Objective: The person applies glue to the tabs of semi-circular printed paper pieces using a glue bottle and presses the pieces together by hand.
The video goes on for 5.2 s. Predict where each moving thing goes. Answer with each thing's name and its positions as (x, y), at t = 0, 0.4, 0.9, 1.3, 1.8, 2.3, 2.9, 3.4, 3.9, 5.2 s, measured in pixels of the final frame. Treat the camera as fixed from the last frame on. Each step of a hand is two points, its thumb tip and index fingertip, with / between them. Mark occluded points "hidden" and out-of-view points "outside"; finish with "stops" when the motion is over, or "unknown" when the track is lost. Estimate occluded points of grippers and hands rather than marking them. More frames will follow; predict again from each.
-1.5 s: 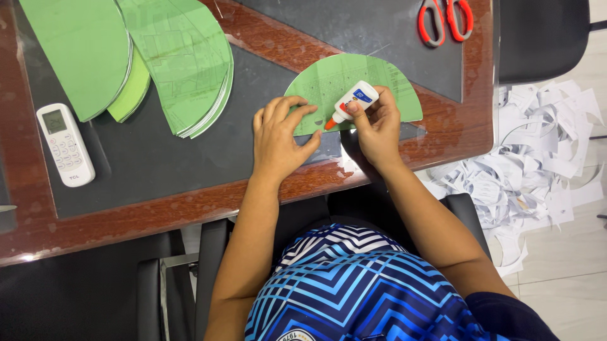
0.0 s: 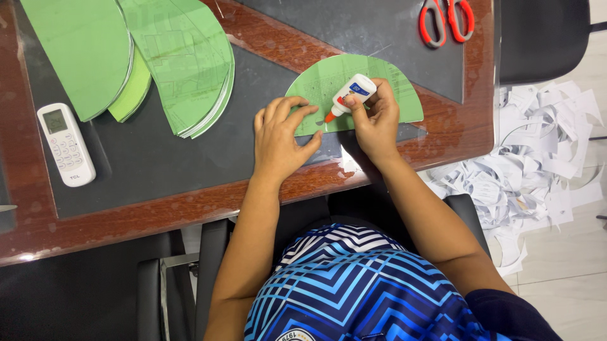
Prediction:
white glue bottle with orange tip: (352, 96) (351, 87) (351, 73) (349, 59) (348, 40) (382, 40) (409, 101) (406, 103) (405, 103) (404, 66)
right hand: (348, 96)/(356, 89) (347, 87)/(355, 80) (346, 73)/(355, 66) (345, 57)/(355, 53) (344, 38)/(354, 34) (389, 35)/(384, 35) (408, 99)/(414, 96) (402, 103)/(413, 97) (401, 102)/(412, 96) (400, 63)/(411, 61)

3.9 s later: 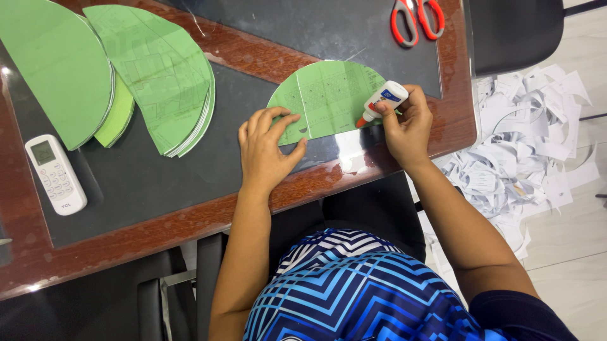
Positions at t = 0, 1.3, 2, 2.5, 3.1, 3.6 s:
white glue bottle with orange tip: (383, 101) (379, 67) (374, 40) (374, 29) (396, 3) outside
left hand: (304, 142)/(298, 120) (305, 143)/(299, 121) (305, 143)/(299, 120) (307, 144)/(301, 122) (307, 145)/(300, 116) (303, 150)/(288, 111)
right hand: (379, 101)/(389, 94) (374, 64)/(385, 61) (371, 37)/(381, 34) (371, 26)/(382, 24) outside outside/(356, 1)

